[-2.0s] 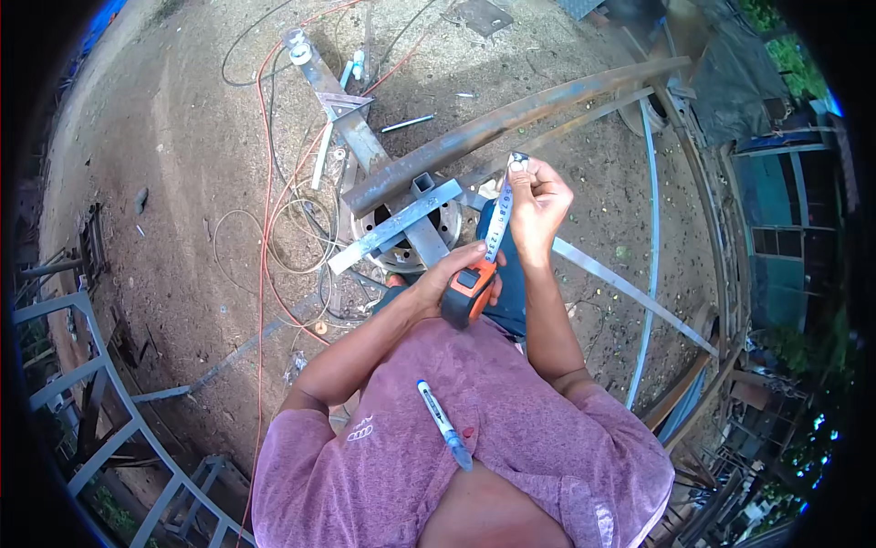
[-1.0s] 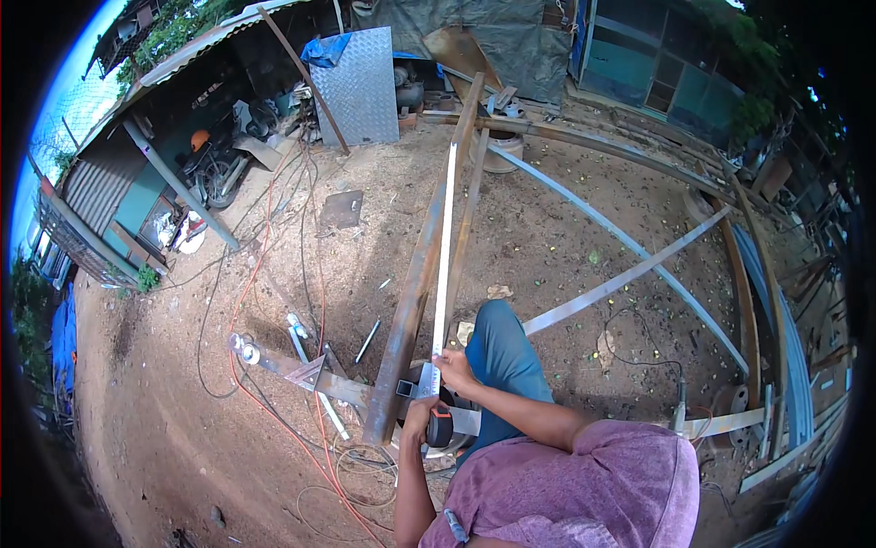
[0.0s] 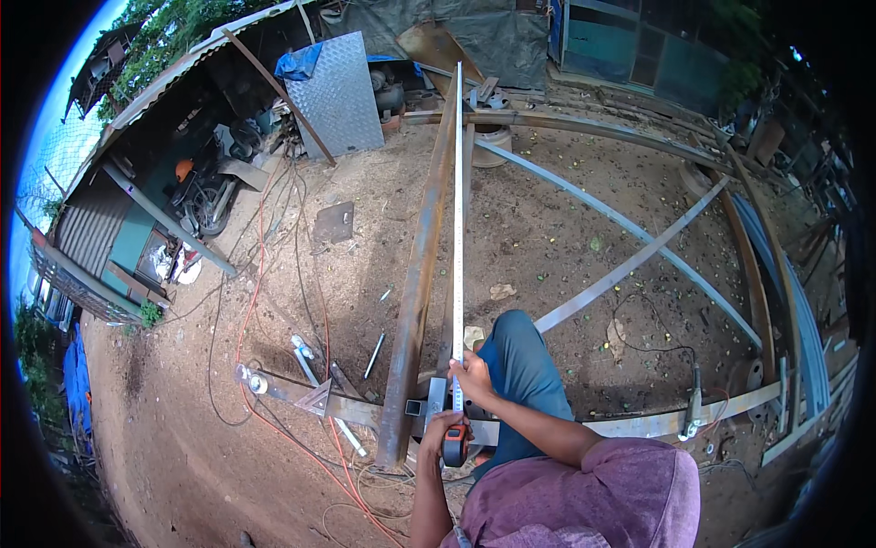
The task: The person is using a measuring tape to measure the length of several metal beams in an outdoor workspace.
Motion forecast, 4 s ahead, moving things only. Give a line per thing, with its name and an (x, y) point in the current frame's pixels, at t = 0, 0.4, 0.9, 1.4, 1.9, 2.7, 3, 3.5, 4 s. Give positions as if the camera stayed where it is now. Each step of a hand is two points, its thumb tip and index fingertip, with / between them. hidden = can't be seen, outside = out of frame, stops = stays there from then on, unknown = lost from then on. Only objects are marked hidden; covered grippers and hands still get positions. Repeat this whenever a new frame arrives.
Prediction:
orange and black tape measure: (456, 443) (444, 484) (437, 383) (420, 466) (425, 439) (428, 433) (428, 433) (424, 429) (423, 425)
left hand: (460, 414)/(466, 424) (449, 454)/(457, 461) (433, 524)/(440, 529) (421, 444)/(427, 450) (425, 423)/(430, 427) (428, 417)/(432, 422) (427, 418)/(432, 422) (423, 414)/(428, 418) (422, 410)/(427, 415)
right hand: (452, 358)/(454, 363) (437, 301)/(439, 315) (440, 219)/(440, 225) (434, 261)/(433, 259) stops

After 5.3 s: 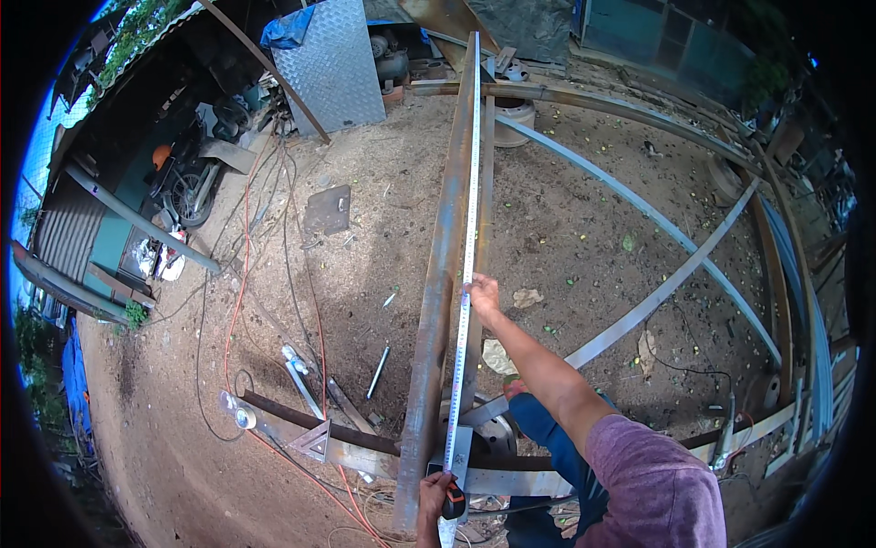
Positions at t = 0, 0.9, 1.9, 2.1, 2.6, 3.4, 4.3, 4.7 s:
orange and black tape measure: (453, 500) (448, 501) (438, 515) (437, 520) (442, 530) (449, 520) stops
left hand: (449, 474)/(455, 479) (442, 475)/(448, 481) (426, 490)/(429, 496) (425, 494)/(427, 500) (423, 510)/(405, 516) (423, 508)/(394, 516) stops
right hand: (467, 284)/(463, 276) (457, 288)/(455, 283) (439, 352)/(440, 355) (436, 359)/(439, 364) (442, 370)/(444, 372) (443, 391)/(449, 393) (491, 453)/(488, 446) (427, 469)/(420, 466)

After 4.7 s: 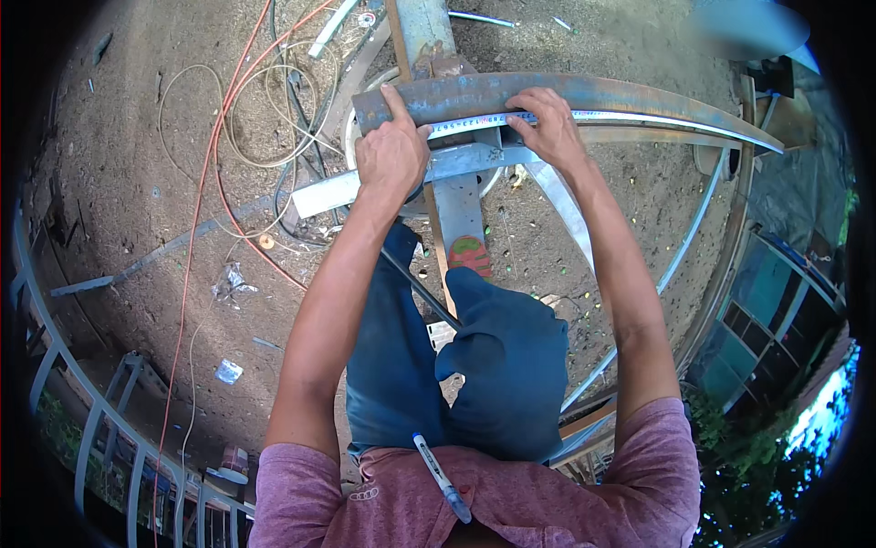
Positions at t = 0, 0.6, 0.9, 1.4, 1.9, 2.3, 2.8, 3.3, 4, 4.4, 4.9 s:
orange and black tape measure: (412, 184) (415, 181) (413, 185) (414, 192) (385, 190) (427, 191) (431, 193) (435, 190) (436, 197) (452, 194) (476, 222)
left hand: (426, 130)/(381, 92) (426, 131)/(382, 106) (431, 127)/(388, 117) (419, 128)/(388, 137) (414, 129)/(386, 131) (413, 128)/(380, 131) (419, 131)/(394, 134) (426, 130)/(404, 134) (430, 141)/(405, 147) (425, 129)/(393, 141) (432, 155)/(407, 172)
right hand: (515, 119)/(516, 107) (505, 116)/(509, 112) (506, 117)/(510, 114) (496, 126)/(502, 126) (641, 135)/(646, 135) (658, 117)/(651, 117) (664, 115)/(661, 116) (667, 117)/(667, 118) (668, 120)/(676, 118) (681, 122)/(690, 121) (689, 131)/(703, 130)

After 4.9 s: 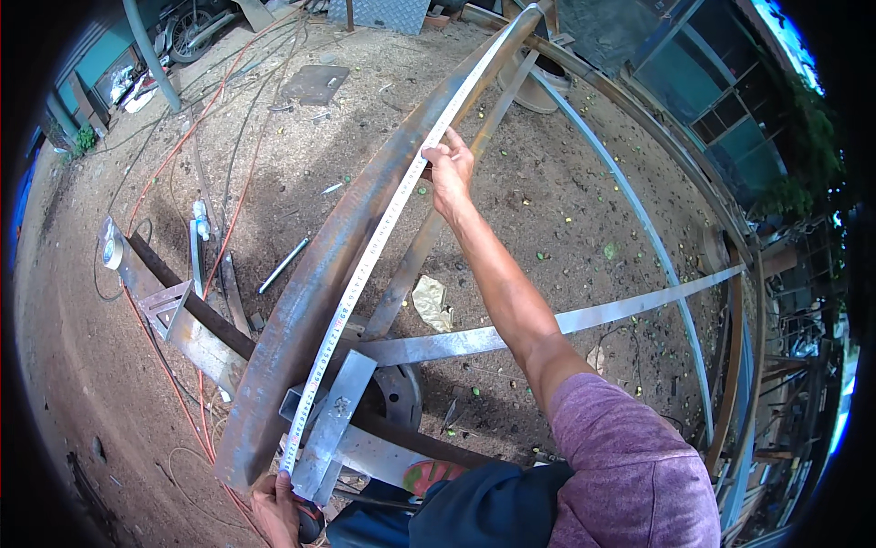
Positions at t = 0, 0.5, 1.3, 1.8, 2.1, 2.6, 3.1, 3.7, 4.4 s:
orange and black tape measure: (308, 521) (309, 535) (387, 534) (387, 533) (385, 532) (366, 438) (321, 529) (330, 521) (309, 511)
left hand: (280, 471)/(286, 490) (298, 509)/(307, 519) (381, 502)/(386, 518) (390, 486)/(389, 497) (376, 503)/(384, 510) outside (304, 501)/(313, 513) (315, 486)/(323, 498) (295, 469)/(301, 485)
right hand: (425, 151)/(437, 124) (405, 249)/(415, 223) (466, 237)/(459, 239) (455, 239)/(449, 248) (467, 212)/(461, 222) (472, 137)/(466, 143) (463, 126)/(456, 132) (466, 116)/(463, 112) (454, 126)/(457, 115)

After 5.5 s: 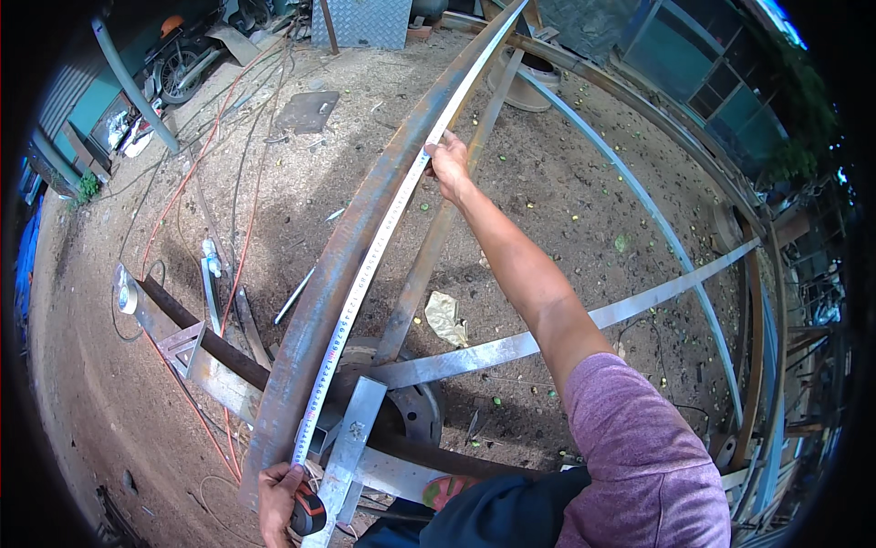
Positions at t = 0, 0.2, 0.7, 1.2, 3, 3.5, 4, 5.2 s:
orange and black tape measure: (308, 512) (309, 512) (304, 507) (310, 511) (324, 497) (335, 479) (351, 469) (316, 470)
left hand: (299, 467)/(306, 480) (301, 467)/(308, 480) (295, 464)/(302, 478) (290, 469)/(292, 479) (301, 464)/(271, 478) (318, 460)/(316, 472) (329, 453)/(320, 460) (359, 542)/(356, 542)
right hand: (428, 145)/(434, 132) (428, 146)/(433, 133) (422, 154)/(425, 141) (378, 229)/(405, 186) (300, 417)/(300, 412) (300, 416)/(299, 411) unknown

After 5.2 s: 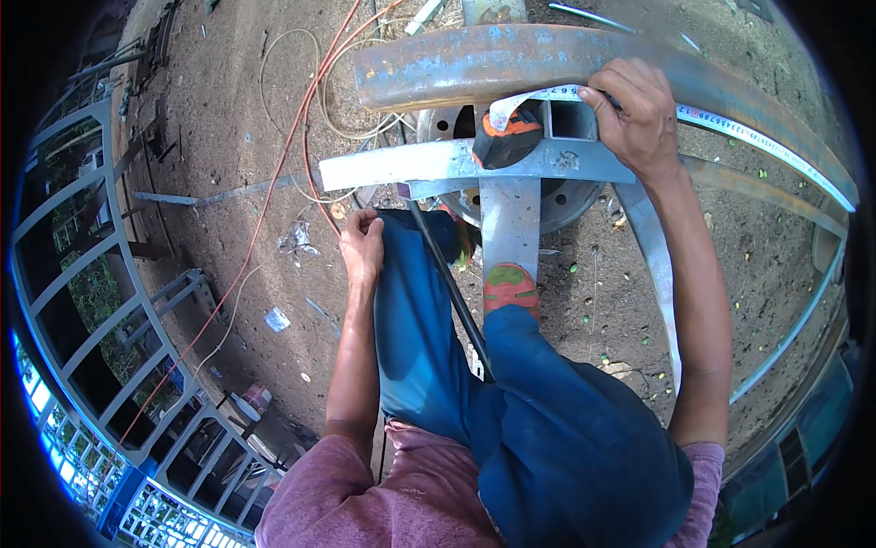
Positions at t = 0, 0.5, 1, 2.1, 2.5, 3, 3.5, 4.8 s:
dark round metal pipe: (449, 285) (440, 280) (332, 310) hidden hidden (244, 156) (228, 122) (225, 136)
left hand: (379, 218)/(375, 213) (452, 292)/(462, 282) (372, 274)/(362, 274) unknown
right hand: (591, 91)/(602, 90) (587, 89)/(598, 88) (589, 90)/(601, 87) (591, 86)/(600, 83) (574, 86)/(593, 89) (594, 92)/(608, 99) stops

